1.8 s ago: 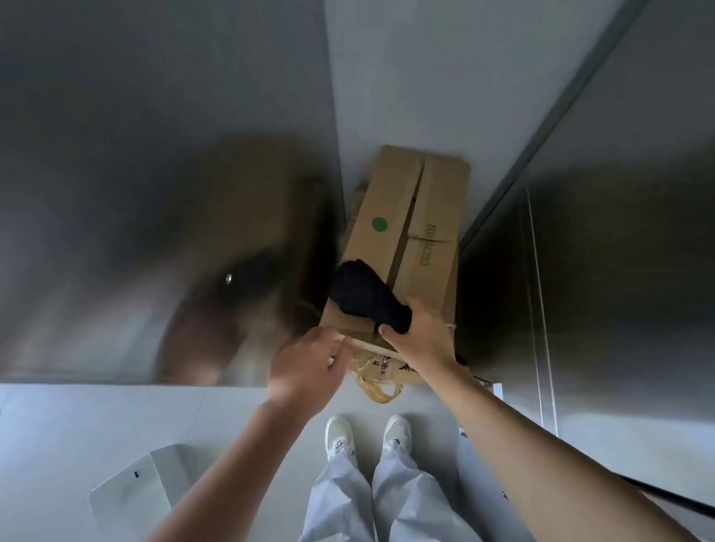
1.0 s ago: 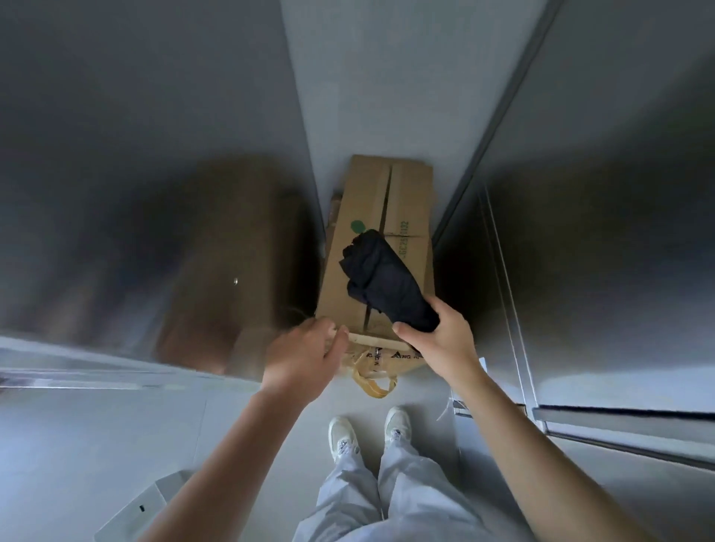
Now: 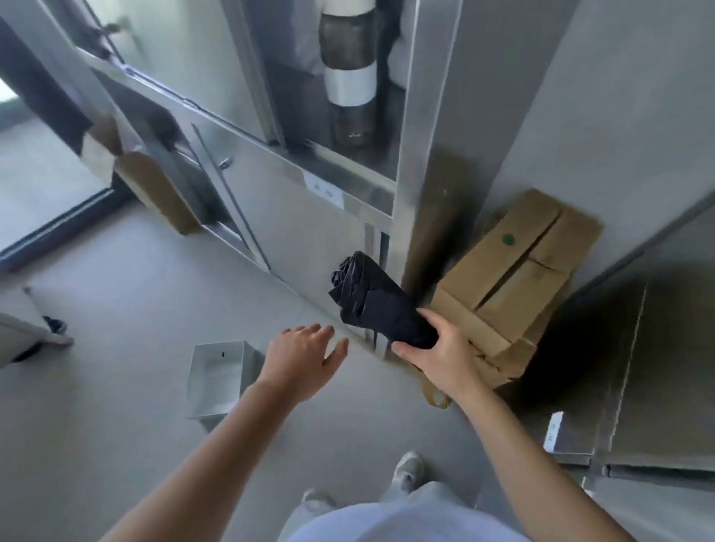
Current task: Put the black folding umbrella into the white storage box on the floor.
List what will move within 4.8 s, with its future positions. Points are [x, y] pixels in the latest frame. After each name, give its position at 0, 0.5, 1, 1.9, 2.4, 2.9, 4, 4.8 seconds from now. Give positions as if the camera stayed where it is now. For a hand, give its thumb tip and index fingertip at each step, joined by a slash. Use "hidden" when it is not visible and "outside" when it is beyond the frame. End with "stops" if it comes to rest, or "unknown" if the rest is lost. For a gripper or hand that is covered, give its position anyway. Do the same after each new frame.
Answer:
black folding umbrella: [384, 306] [92, 385] [36, 368] [189, 386] [212, 393] [211, 396] [185, 394] [180, 388]
left hand: [344, 340]/[327, 343] [60, 456]/[60, 455] [16, 422]/[20, 434] [162, 413]/[165, 422] [190, 416]/[193, 426] [188, 418]/[192, 427] [166, 419]/[170, 427] [81, 379]/[84, 389]
right hand: [393, 346]/[402, 321] [120, 421]/[123, 396] [66, 381]/[76, 365] [185, 397]/[194, 394] [206, 399]/[214, 401] [209, 392]/[217, 400] [190, 398]/[192, 403] [112, 362]/[118, 356]

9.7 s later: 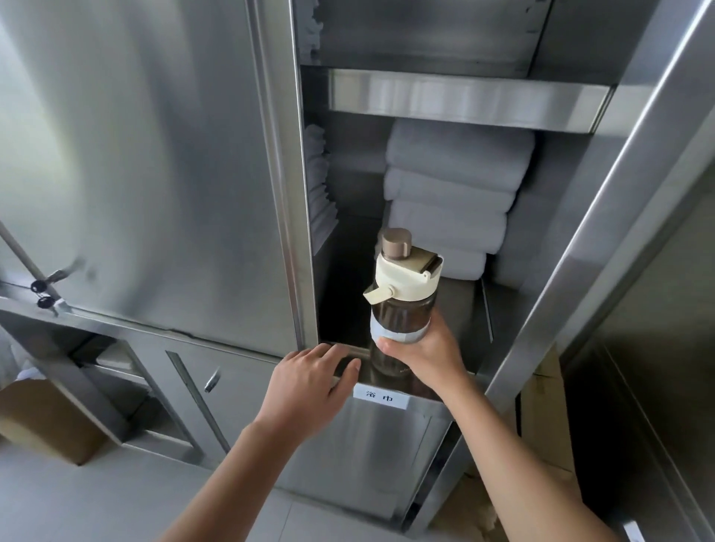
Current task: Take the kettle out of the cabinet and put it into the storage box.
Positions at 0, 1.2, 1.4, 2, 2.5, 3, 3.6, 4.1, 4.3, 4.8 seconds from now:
clear water bottle (kettle) with cream lid: [402, 307] [476, 452] [474, 463] outside outside outside outside outside outside outside
left hand: [354, 360]/[348, 361] outside/[381, 526] outside/[375, 541] outside unknown
right hand: [379, 343]/[404, 303] [476, 538]/[474, 449] outside/[477, 462] outside outside outside outside outside outside outside

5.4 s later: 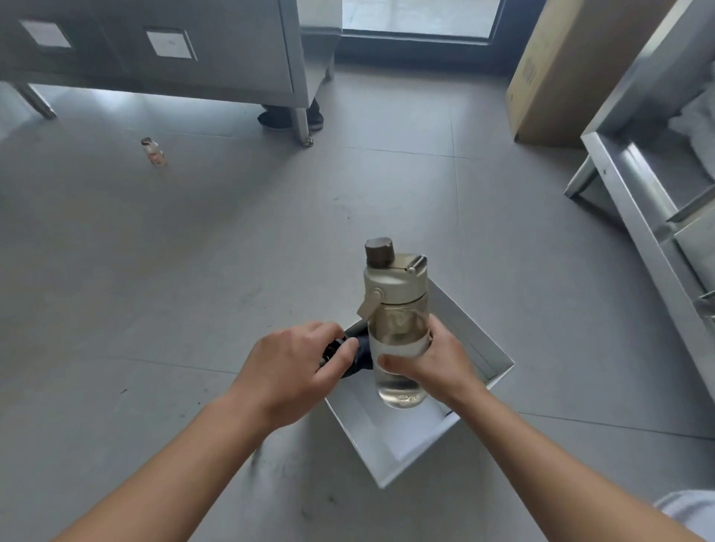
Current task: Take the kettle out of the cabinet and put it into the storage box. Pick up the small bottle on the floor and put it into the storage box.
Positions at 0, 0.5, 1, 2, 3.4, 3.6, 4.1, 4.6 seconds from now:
clear water bottle (kettle) with cream lid: [398, 327] [396, 366] [398, 368] [396, 367] hidden hidden hidden hidden
left hand: [351, 341]/[339, 348] [353, 346]/[341, 351] [352, 342]/[338, 350] [371, 344]/[356, 347] unknown
right hand: [380, 361]/[400, 327] [380, 400]/[400, 361] [378, 377]/[402, 321] [393, 392]/[405, 335] unknown

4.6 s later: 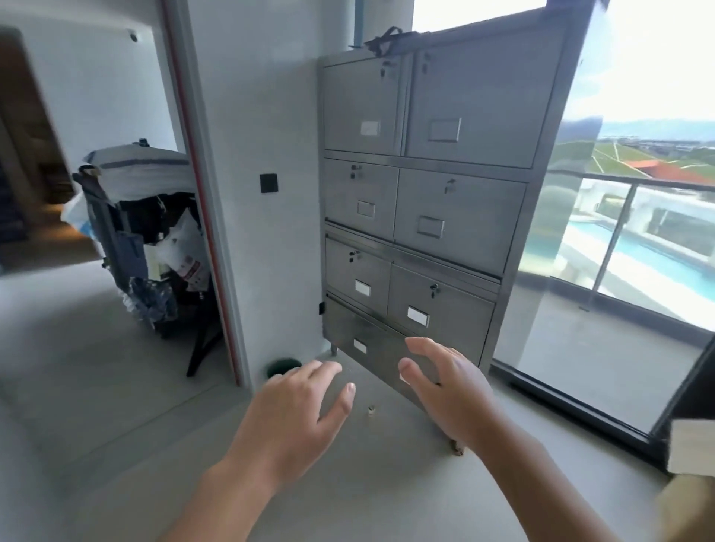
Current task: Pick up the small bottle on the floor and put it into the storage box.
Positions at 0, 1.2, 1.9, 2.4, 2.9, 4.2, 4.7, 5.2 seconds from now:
left hand: [350, 383]/[346, 363] [319, 292]/[318, 294] [342, 260]/[344, 263] [365, 264]/[366, 268] [357, 309]/[358, 314] [356, 403]/[358, 405] stops
right hand: [404, 358]/[406, 337] [352, 298]/[359, 297] [360, 266]/[368, 268] [381, 273]/[386, 277] [369, 324]/[376, 331] [367, 413]/[377, 416] [370, 410]/[381, 411] [365, 415]/[371, 415]

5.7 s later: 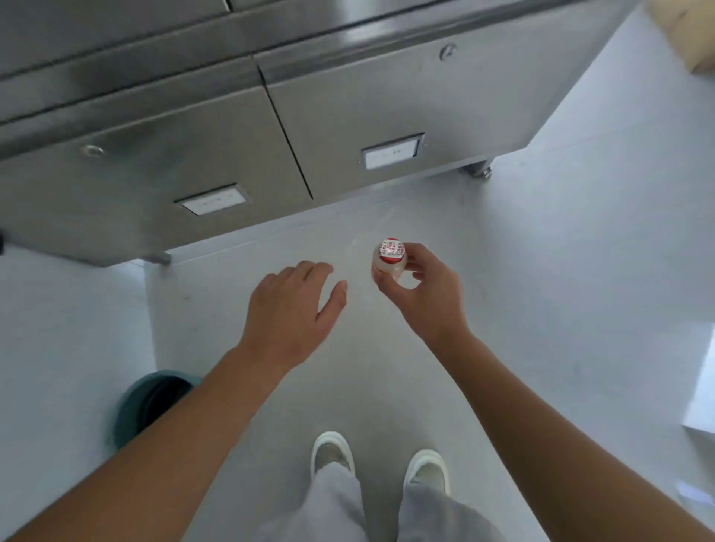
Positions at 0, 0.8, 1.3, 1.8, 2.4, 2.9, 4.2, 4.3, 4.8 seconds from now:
small drink bottle with red foil cap: [390, 258] hidden hidden hidden hidden hidden hidden outside outside

